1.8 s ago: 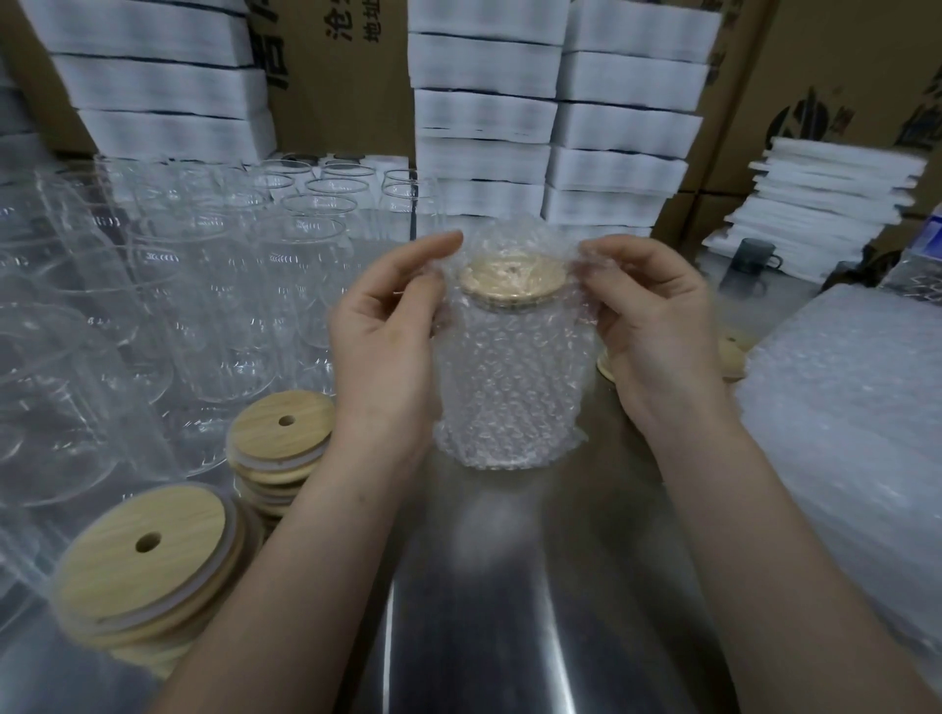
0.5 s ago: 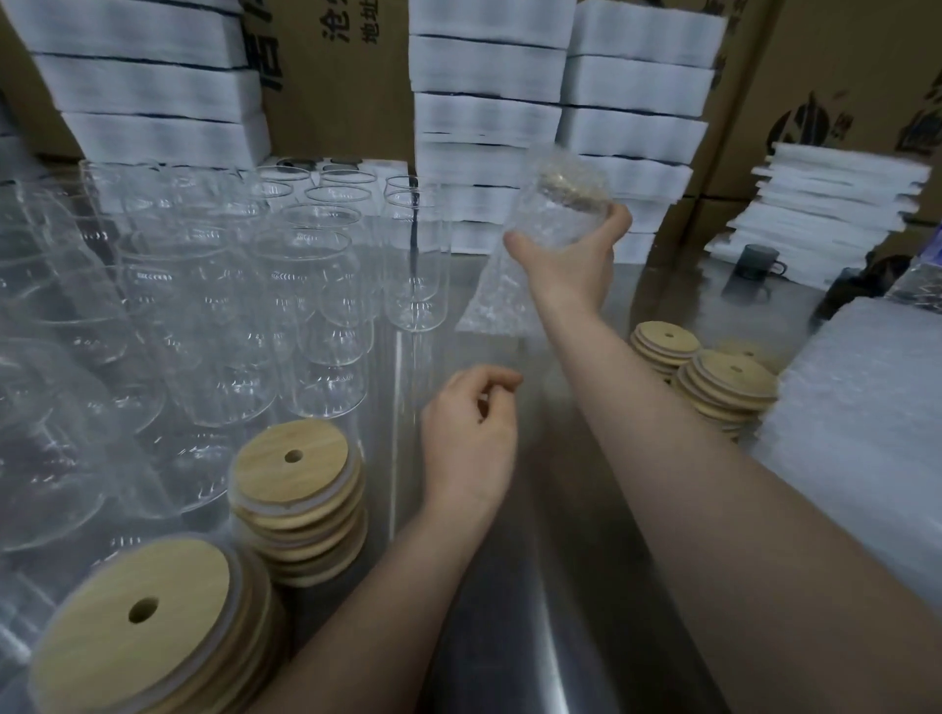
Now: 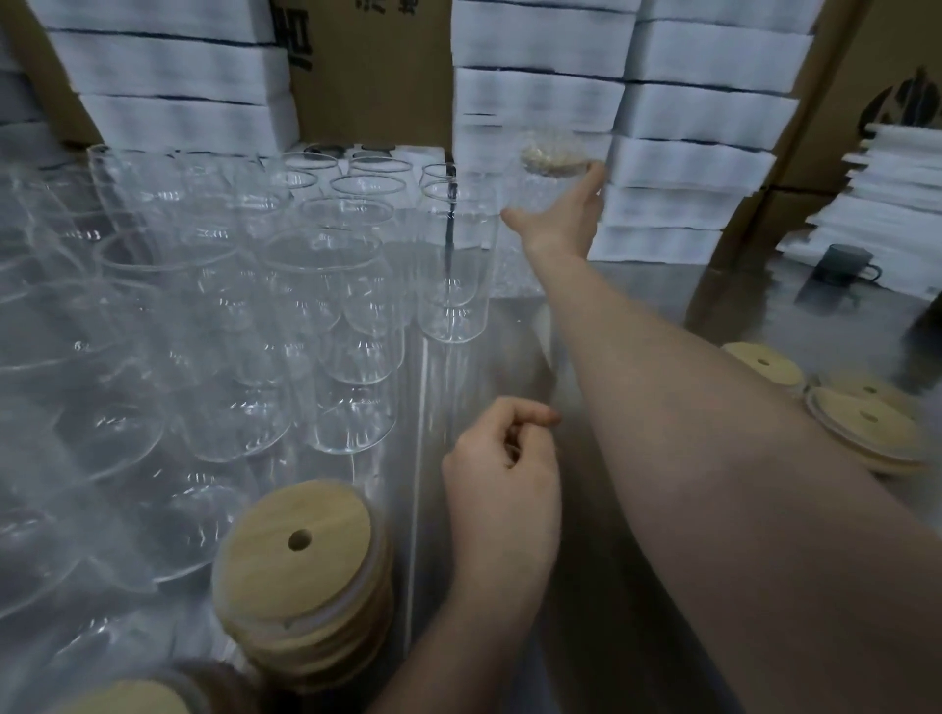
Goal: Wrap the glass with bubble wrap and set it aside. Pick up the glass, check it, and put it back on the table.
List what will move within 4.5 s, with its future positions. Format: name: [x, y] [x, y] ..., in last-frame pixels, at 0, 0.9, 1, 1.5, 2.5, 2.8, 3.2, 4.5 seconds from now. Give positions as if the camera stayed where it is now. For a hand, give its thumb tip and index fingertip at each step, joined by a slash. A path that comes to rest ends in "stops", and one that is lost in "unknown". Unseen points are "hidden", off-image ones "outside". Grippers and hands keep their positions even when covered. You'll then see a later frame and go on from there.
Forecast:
clear drinking glass: [455, 265] [455, 265] [455, 265] [518, 272] [590, 385] [588, 385] [595, 401] [575, 432]
left hand: [533, 439]/[563, 415] [516, 414]/[550, 403] [512, 412]/[547, 401] [494, 405]/[498, 354] [606, 361]/[538, 310] [586, 351]/[539, 313] [587, 330]/[520, 289] [641, 340]/[503, 291]
right hand: [506, 207]/[587, 170] [461, 197]/[481, 150] [440, 219]/[468, 171] [475, 270]/[538, 212] [640, 320]/[580, 284] [641, 312]/[565, 304] [599, 317]/[596, 294] [596, 340]/[555, 317]

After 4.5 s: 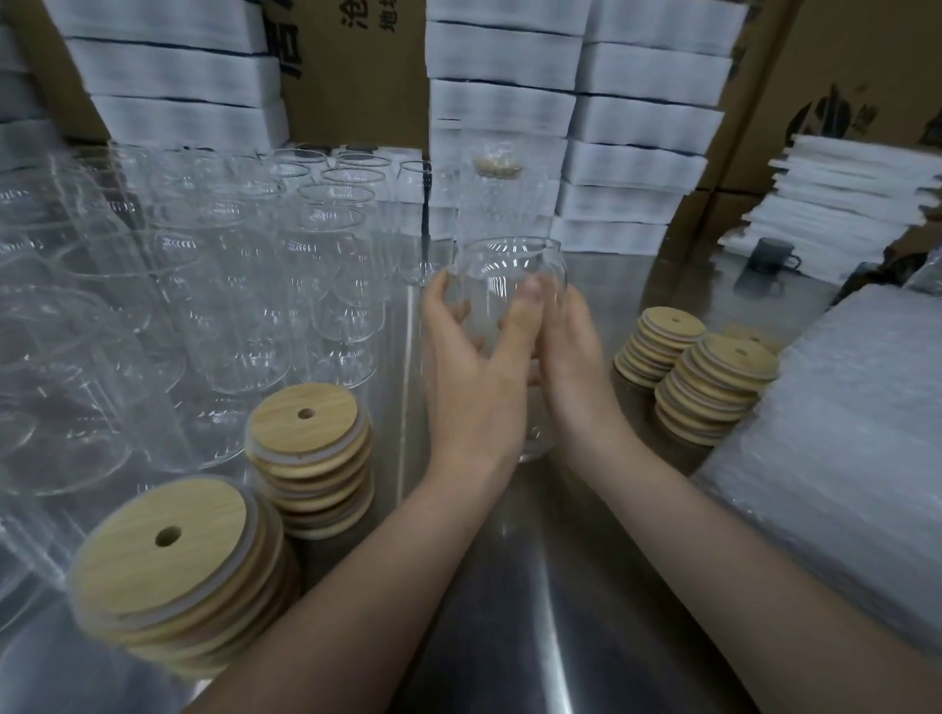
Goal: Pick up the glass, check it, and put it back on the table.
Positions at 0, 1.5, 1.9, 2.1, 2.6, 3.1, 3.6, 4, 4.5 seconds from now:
clear drinking glass: [508, 347] [505, 353] [525, 355] [527, 354] [517, 352] [515, 353] [528, 349] [531, 353] [495, 340]
left hand: [553, 280]/[465, 260] [517, 276]/[466, 260] [450, 262]/[495, 261] [437, 275]/[493, 267] [436, 280]/[458, 259] [548, 301]/[462, 242] [468, 273]/[490, 242] [590, 317]/[502, 235] [549, 367]/[532, 259]
right hand: [529, 288]/[509, 284] [563, 272]/[506, 289] [532, 320]/[521, 293] [528, 330]/[525, 300] [574, 242]/[520, 254] [558, 271]/[533, 298] [602, 252]/[529, 274] [568, 243]/[540, 241] [530, 291]/[547, 271]

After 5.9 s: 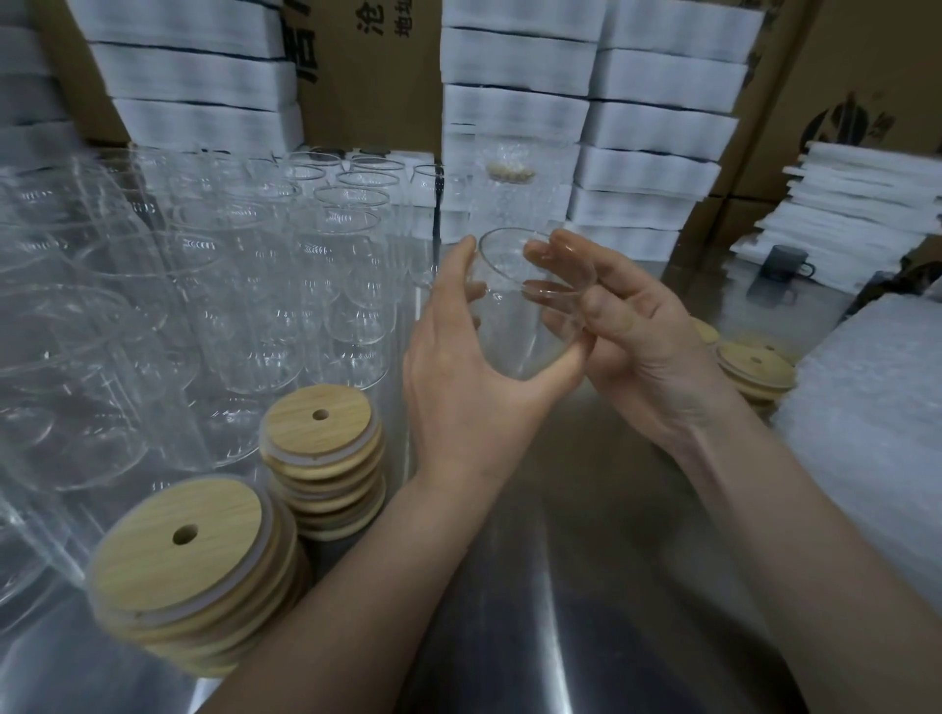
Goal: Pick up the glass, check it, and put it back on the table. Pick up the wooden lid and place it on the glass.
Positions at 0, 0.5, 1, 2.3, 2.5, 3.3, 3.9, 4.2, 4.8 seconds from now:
clear drinking glass: [523, 312] [515, 336] [515, 340] [494, 334] [503, 330] [507, 339] [495, 322] [506, 322] [502, 322]
round wooden lid with hole: [704, 333] [704, 333] [704, 333] [704, 333] [704, 333] [704, 333] [704, 333] [685, 324] [659, 312]
left hand: [593, 328]/[467, 231] [569, 371]/[517, 264] [587, 371]/[550, 267] [415, 272]/[455, 317] [490, 270]/[521, 287] [452, 279]/[530, 304] [493, 273]/[419, 266] [553, 315]/[452, 266] [546, 353]/[445, 268]
right hand: [580, 296]/[548, 240] [534, 318]/[539, 269] [592, 270]/[572, 268] [488, 419]/[491, 284] [514, 346]/[524, 270] [499, 389]/[526, 280] [570, 308]/[552, 288] [624, 324]/[631, 274] [659, 359]/[654, 341]

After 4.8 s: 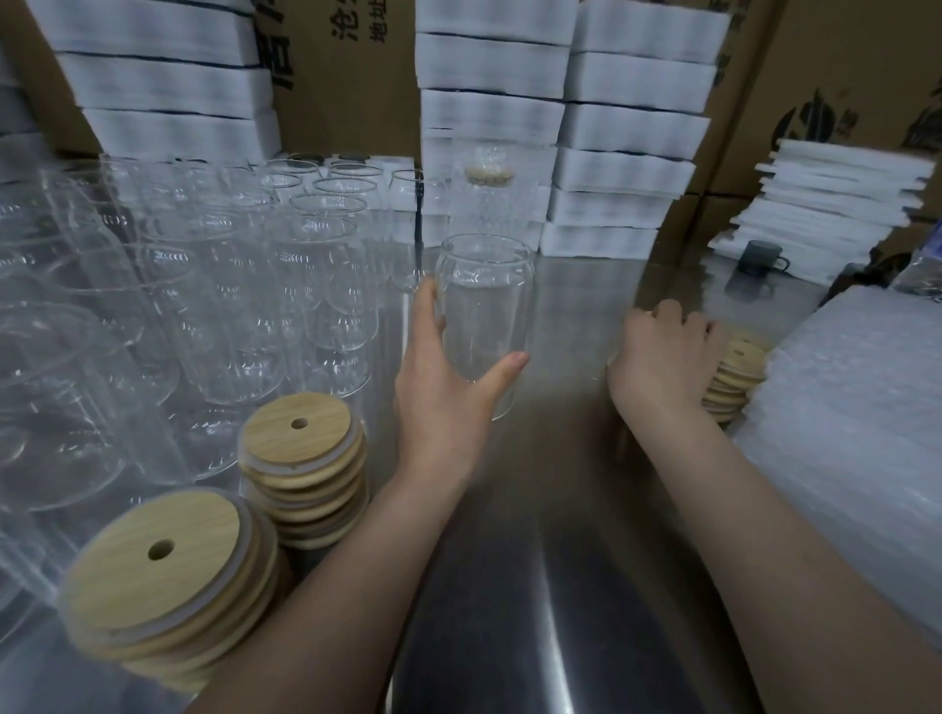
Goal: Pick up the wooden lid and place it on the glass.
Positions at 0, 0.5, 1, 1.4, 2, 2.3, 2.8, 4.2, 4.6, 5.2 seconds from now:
clear drinking glass: [483, 324] [463, 317] [445, 316] [445, 316] [445, 316] [445, 316] [445, 316] [445, 316] [445, 316] [457, 313]
round wooden lid with hole: [628, 311] [618, 304] [558, 327] [552, 328] [560, 320] [568, 315] [571, 323] [516, 327] [548, 329] [585, 288]
left hand: [527, 354]/[425, 272] [500, 351]/[394, 276] [540, 362]/[533, 274] [553, 354]/[548, 283] [575, 346]/[549, 309] [577, 342]/[546, 296] [560, 350]/[563, 286] [465, 293]/[498, 310] [488, 308]/[426, 244] [494, 348]/[404, 297]
right hand: [640, 356]/[635, 338] [627, 294]/[619, 276] [577, 306]/[549, 291] [561, 298]/[538, 297] [582, 281]/[535, 279] [598, 276]/[552, 272] [576, 278]/[526, 275] [480, 356]/[507, 285] [561, 278]/[544, 292] [609, 266]/[588, 240]

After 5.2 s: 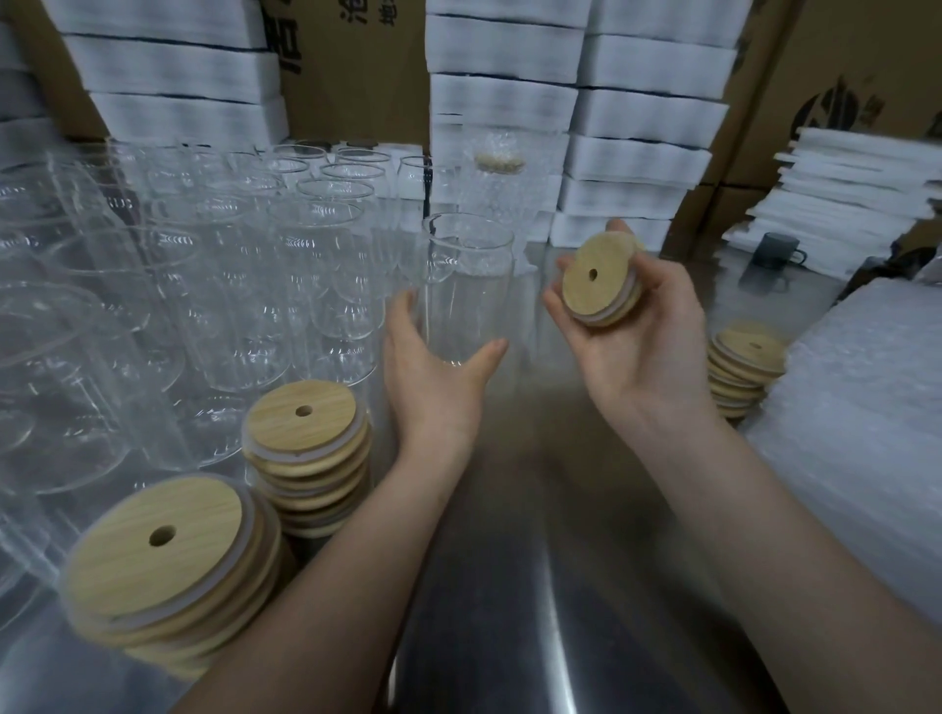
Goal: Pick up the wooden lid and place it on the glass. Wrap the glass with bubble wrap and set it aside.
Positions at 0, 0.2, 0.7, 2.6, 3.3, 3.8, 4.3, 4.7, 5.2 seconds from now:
clear drinking glass: [467, 302] [494, 303] [512, 306] [445, 306] [444, 300] [444, 300] [444, 300] [444, 300] [499, 213]
round wooden lid with hole: [601, 277] [605, 264] [589, 259] [447, 227] [448, 224] [448, 224] [448, 224] [448, 224] [605, 142]
bubble wrap bag: hidden hidden hidden [828, 193] [541, 312] [532, 350] [535, 330] [534, 346] [531, 338]
left hand: [505, 339]/[413, 285] [515, 359]/[445, 274] [510, 363]/[466, 259] [495, 333]/[376, 277] [537, 331]/[517, 290] [488, 324]/[505, 310] [523, 358]/[541, 341] [523, 346]/[526, 377] [508, 331]/[524, 380]
right hand: [625, 255]/[604, 228] [598, 252]/[613, 199] [568, 268]/[594, 201] [896, 109]/[839, 138] [569, 250]/[549, 237] [515, 327]/[514, 272] [594, 282]/[563, 253] [463, 239]/[498, 156] [517, 170]/[589, 141]

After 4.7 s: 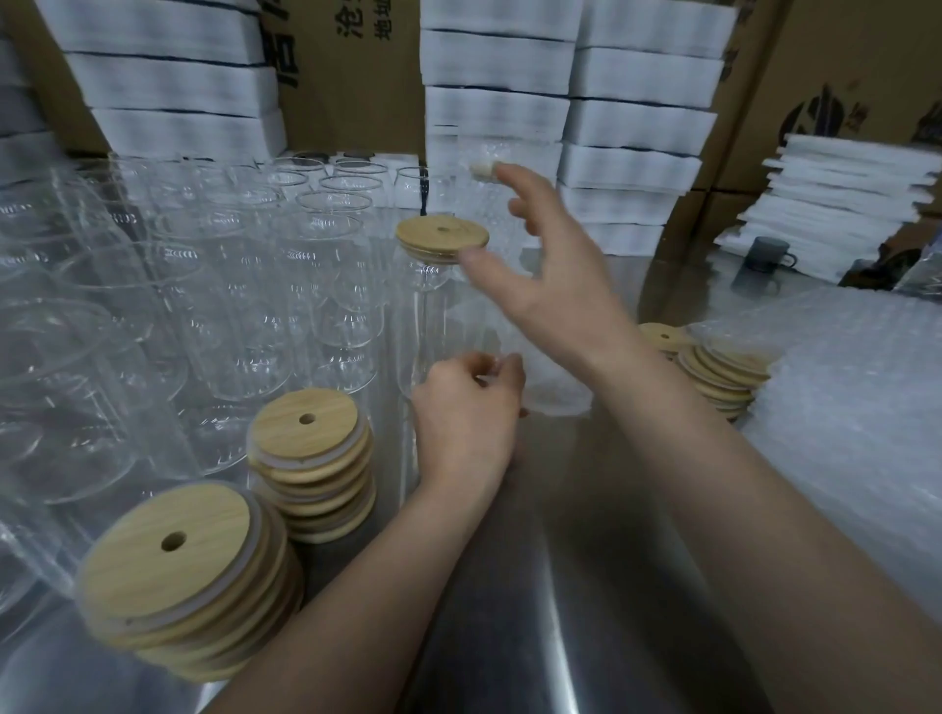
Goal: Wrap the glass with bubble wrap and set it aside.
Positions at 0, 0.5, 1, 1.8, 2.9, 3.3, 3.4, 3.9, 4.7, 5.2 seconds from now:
clear drinking glass: [439, 309] [489, 224] [581, 257] [596, 273] [574, 274] [554, 276] [547, 278] [526, 298] [527, 342] [529, 352]
round wooden lid with hole: [442, 236] [590, 155] [700, 174] [694, 191] [668, 202] [641, 204] [622, 206] [556, 233] [536, 245] [536, 257]
bubble wrap bag: [527, 350] [524, 343] [523, 348] [523, 307] [552, 285] [538, 282] [532, 284] [519, 304] [526, 326] [529, 330]
left hand: [516, 351]/[519, 381] [501, 336]/[518, 384] [485, 321]/[503, 357] [503, 311]/[506, 296] [561, 387]/[454, 231] [546, 348]/[455, 258] [549, 349]/[455, 261] [549, 341]/[464, 262] [525, 343]/[502, 289] [497, 299]/[504, 273]
right hand: [455, 248]/[489, 168] [506, 183]/[575, 153] [616, 206]/[676, 171] [608, 227]/[702, 182] [592, 238]/[672, 194] [573, 244]/[653, 189] [551, 254]/[636, 192] [492, 291]/[572, 216] [573, 304]/[543, 269] [587, 266]/[585, 261]

